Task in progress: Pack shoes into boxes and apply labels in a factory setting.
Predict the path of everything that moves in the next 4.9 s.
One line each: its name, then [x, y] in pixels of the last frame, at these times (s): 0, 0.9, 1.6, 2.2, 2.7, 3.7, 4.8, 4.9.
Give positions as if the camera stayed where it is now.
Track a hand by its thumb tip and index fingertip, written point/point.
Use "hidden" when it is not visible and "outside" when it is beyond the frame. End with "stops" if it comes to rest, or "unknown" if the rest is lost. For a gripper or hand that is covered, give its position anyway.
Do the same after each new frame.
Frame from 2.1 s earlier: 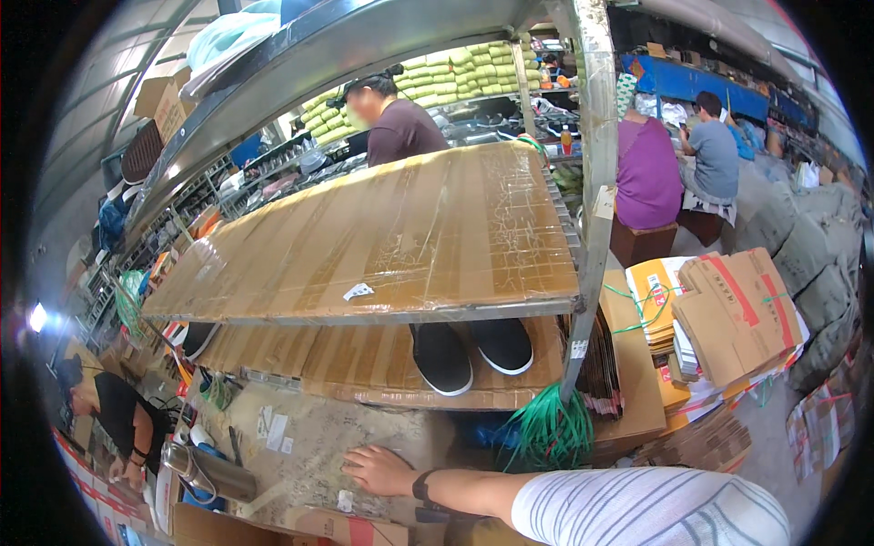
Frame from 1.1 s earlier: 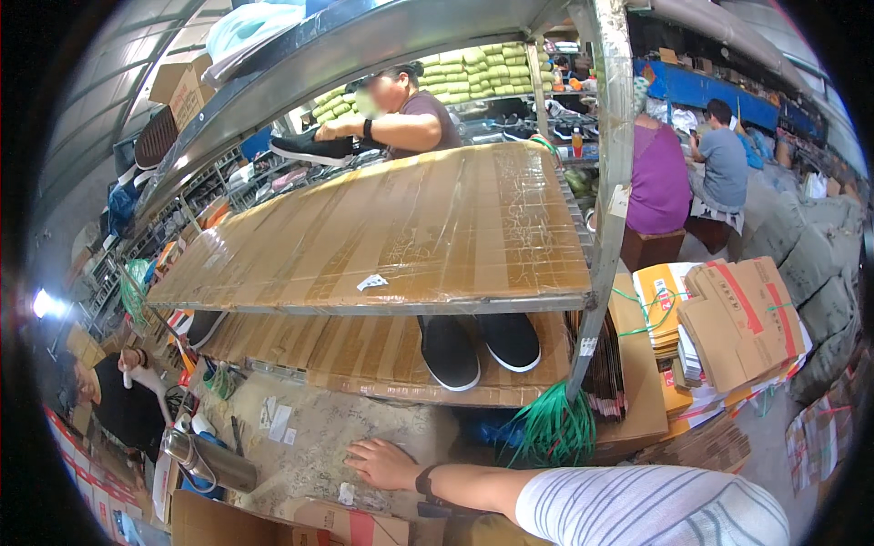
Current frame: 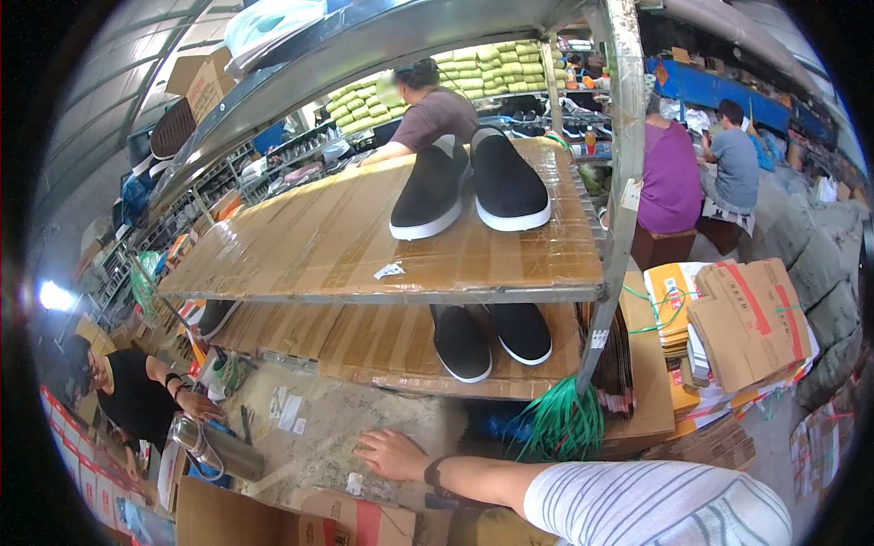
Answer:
black slip-on shoe: [462, 343] [462, 343] [429, 347] outside outside hidden hidden hidden
black slip-on shoe: [520, 330] [520, 330] [461, 323] [328, 541] outside hidden hidden hidden
brown shoebox with red stripe: [257, 517] [257, 517] [257, 517] [257, 517] [257, 517] outside outside outside
right hand: [370, 462]/[360, 451] [368, 455]/[356, 439] [431, 329]/[441, 318] [341, 521]/[331, 534] [335, 530]/outside [319, 515]/[281, 501] [357, 526]/[325, 511] [350, 525]/[324, 515]

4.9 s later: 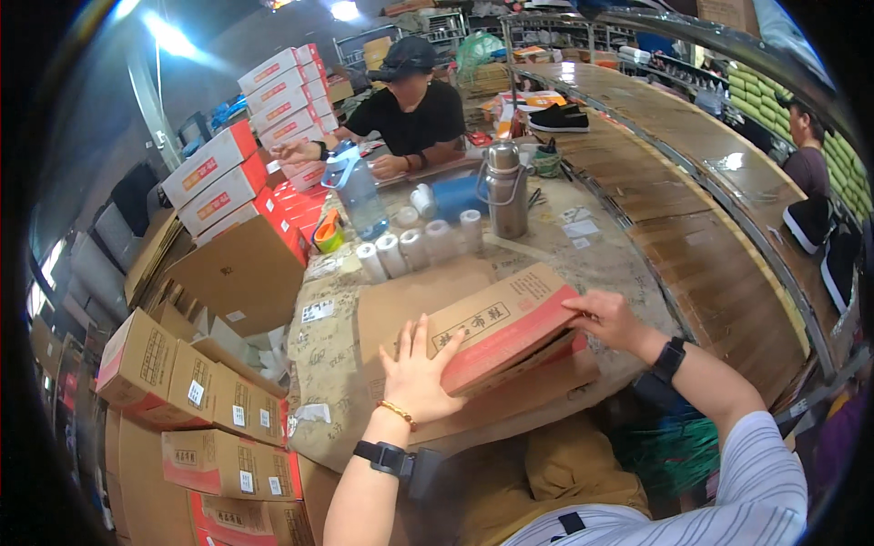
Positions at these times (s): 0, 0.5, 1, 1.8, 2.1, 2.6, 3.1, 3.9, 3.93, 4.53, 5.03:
brown shoebox with red stripe: [494, 332] [501, 354] [327, 468] [176, 444] hidden hidden hidden [169, 449] stops
brown shoebox with red stripe: [417, 300] [417, 300] [417, 300] [417, 300] [417, 300] [517, 336] [461, 350] [462, 306] [461, 305] [479, 335] [472, 327]
left hand: [461, 402]/[460, 333] [474, 423]/[483, 366] [426, 501]/[390, 472] [155, 467]/[171, 458] [191, 467]/[161, 460] [402, 431]/[373, 409] [374, 422]/[348, 405] [392, 336]/[354, 307] [401, 338]/[353, 305] [409, 348]/[379, 313] [433, 344]/[414, 311]
right hand: [571, 327]/[566, 301] [583, 323]/[574, 293] [464, 450]/[431, 397] [486, 365]/[488, 365] [473, 368]/[474, 369] [565, 376]/[578, 342] [547, 387]/[555, 349] [469, 319]/[462, 314] [467, 318]/[460, 313] [514, 295]/[511, 246] [650, 265]/[651, 266]

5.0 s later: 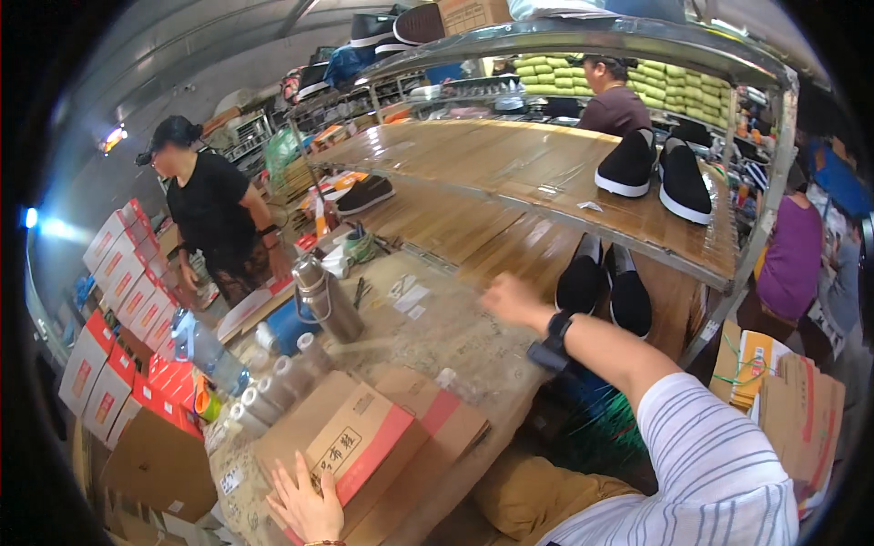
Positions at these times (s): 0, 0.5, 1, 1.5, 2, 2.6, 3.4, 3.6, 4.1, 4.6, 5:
black slip-on shoe: [580, 277] [541, 280] [451, 396] [352, 430] [323, 464] hidden hidden hidden hidden hidden hidden
black slip-on shoe: [627, 289] [580, 300] [499, 340] [415, 386] [362, 472] hidden hidden hidden hidden hidden hidden
brown shoebox with red stripe: [348, 448] [347, 456] [329, 447] [301, 457] [317, 460] [341, 466] [362, 483] [370, 497] hidden hidden hidden
left hand: [326, 477]/[295, 456] [333, 477]/[299, 457] [400, 490]/[377, 472] [349, 487]/[344, 471] [283, 506]/[256, 500] [293, 533]/[291, 517] [402, 532]/[363, 501] outside/[371, 539] unknown
right hand: [485, 301]/[488, 300] [558, 269]/[559, 268] [485, 352]/[454, 359] [413, 408]/[400, 387] [375, 371]/[370, 365] [382, 409]/[356, 388] [411, 418]/[391, 380] [442, 437]/[406, 418] outside outside outside

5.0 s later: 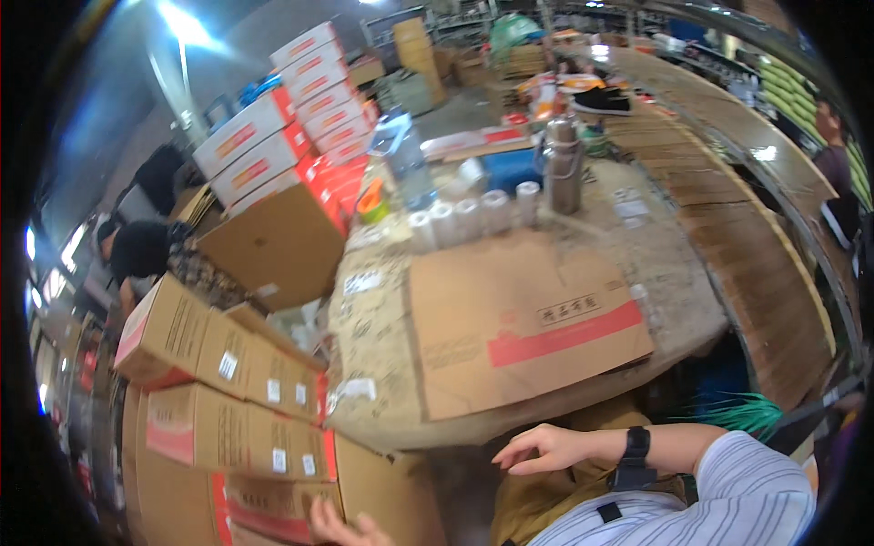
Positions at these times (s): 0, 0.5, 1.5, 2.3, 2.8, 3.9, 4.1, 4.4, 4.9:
white label roll: [527, 203] [527, 203] [571, 336] [510, 450] [497, 466] [520, 439] [528, 374] [538, 221] [529, 198]
left hand: [363, 508]/[320, 499] [517, 344]/[490, 316] [512, 348]/[479, 318] [497, 458]/[486, 456] [497, 477]/[490, 484] outside outside [451, 505]/[450, 498] [449, 501]/[448, 494]
right hand: [514, 472]/[497, 461] [565, 281]/[560, 261] [590, 343]/[583, 316] [523, 456]/[518, 446] [515, 463]/[509, 458] [540, 430]/[532, 431] [547, 369]/[538, 360] [548, 219]/[552, 218] [515, 213]/[513, 193]

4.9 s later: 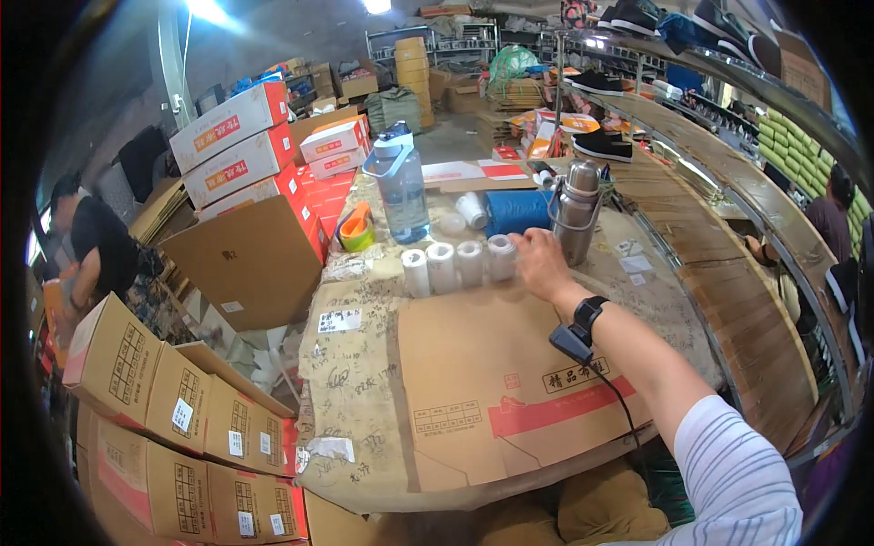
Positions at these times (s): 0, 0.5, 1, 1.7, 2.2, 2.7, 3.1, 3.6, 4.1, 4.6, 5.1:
white label roll: [501, 258] [512, 276] outside outside [480, 535] [484, 536] [494, 498] [521, 301] [496, 250] [503, 251] [503, 251]
white label roll: [470, 263] [470, 263] [470, 263] [470, 263] [470, 263] [470, 263] [470, 263] [470, 263] [470, 263] [484, 297] [501, 443]
left hand: outside outside [496, 545]/[481, 525] outside/[469, 539] outside outside [389, 528]/[356, 513] [496, 405]/[466, 376] [494, 406]/[465, 379] [490, 403]/[461, 377] [501, 444]/[488, 422]
right hand: [516, 263]/[516, 242] [532, 291]/[531, 277] outside/[514, 537] outside [503, 533]/[506, 520] [507, 532]/[510, 523] [517, 495]/[520, 486] [537, 304]/[541, 292] [493, 255]/[494, 236] [511, 297]/[509, 287] [524, 437]/[522, 428]

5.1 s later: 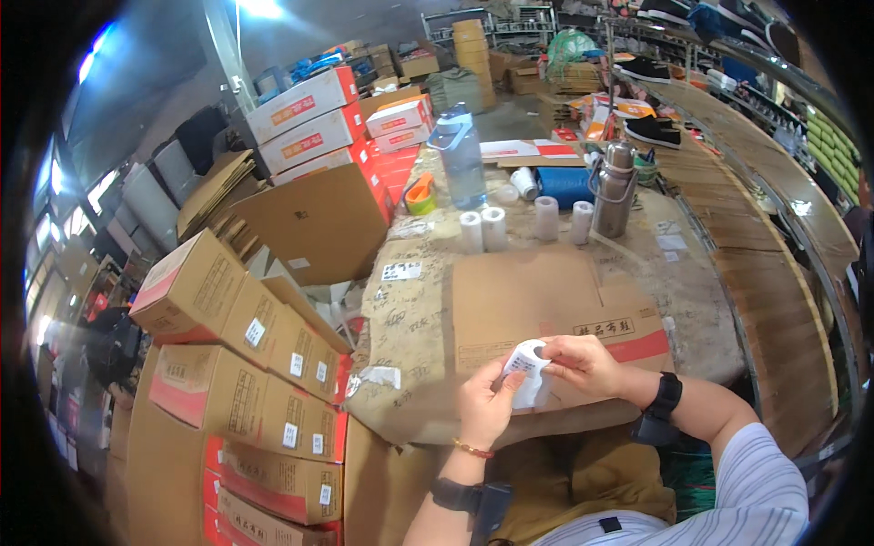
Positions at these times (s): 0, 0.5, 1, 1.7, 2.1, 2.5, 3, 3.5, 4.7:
white label roll: [523, 369] [510, 358] [512, 365] [529, 324] [526, 221] [519, 221] stops
white label roll: [494, 229] [494, 229] [494, 229] [494, 229] [494, 229] [494, 229] [517, 283] [527, 380] [524, 382]
small white sticker: hidden [491, 399] [242, 414] stops
left hand: [523, 371]/[516, 353] [490, 397]/[476, 403] [265, 434]/[250, 414] [391, 384]/[368, 365] [466, 379]/[437, 350] unknown
right hand: [543, 367]/[542, 358] [537, 348]/[535, 343] [533, 352]/[533, 349] [548, 313]/[545, 306] [533, 217]/[535, 211] [505, 224]/[502, 213] [539, 277]/[534, 269] [535, 398]/[538, 374] [520, 400]/[535, 377]

